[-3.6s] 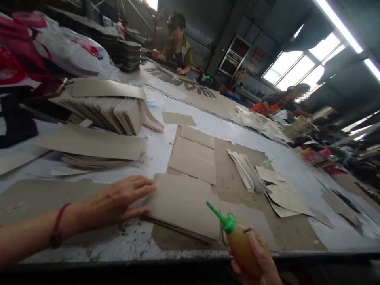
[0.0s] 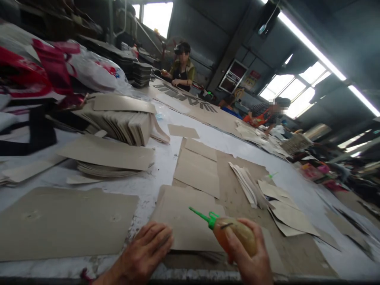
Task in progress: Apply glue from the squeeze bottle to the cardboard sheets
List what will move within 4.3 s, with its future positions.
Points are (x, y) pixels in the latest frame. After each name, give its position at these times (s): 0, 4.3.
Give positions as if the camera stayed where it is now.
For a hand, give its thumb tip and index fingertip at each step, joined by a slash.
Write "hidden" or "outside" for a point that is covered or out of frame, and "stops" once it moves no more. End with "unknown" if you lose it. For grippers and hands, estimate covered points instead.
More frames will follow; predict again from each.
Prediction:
glue squeeze bottle with green nozzle: (233, 235) (212, 230)
long grey cardboard sheet: (187, 218) (76, 220)
left hand: (163, 250)/(176, 242) (145, 243)/(160, 235)
right hand: (226, 226)/(234, 221) (208, 223)/(217, 217)

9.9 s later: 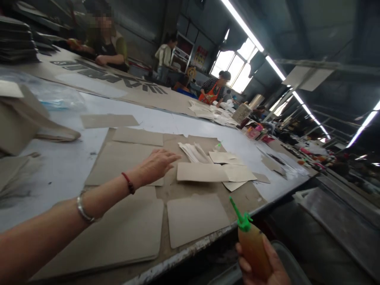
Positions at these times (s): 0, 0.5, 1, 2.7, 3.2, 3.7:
glue squeeze bottle with green nozzle: (253, 247) (133, 238) (105, 240) (172, 233) (131, 258) (81, 237)
small rectangular cardboard piece: (202, 172) (195, 178) stops
long grey cardboard sheet: (104, 234) (104, 234) (104, 234) hidden (100, 235) (94, 241)
left hand: (171, 164)/(179, 158) outside/(31, 284) outside/(37, 278) unknown
right hand: (253, 235)/(247, 234) (123, 233)/(148, 216) (94, 237)/(118, 219) (165, 232)/(179, 220) (118, 256)/(146, 233) (66, 239)/(95, 218)

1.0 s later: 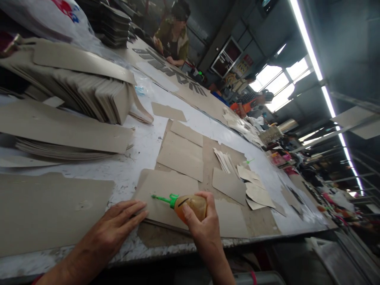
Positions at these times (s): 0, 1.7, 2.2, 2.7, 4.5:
glue squeeze bottle with green nozzle: (191, 208) (226, 223) (213, 227) (181, 200) (234, 220)
long grey cardboard sheet: (168, 197) hidden (168, 201) (165, 204) (178, 195)
right hand: (187, 203)/(196, 197) (223, 220)/(229, 216) (211, 223)/(216, 216) (176, 198)/(186, 191) (241, 210)/(231, 207)

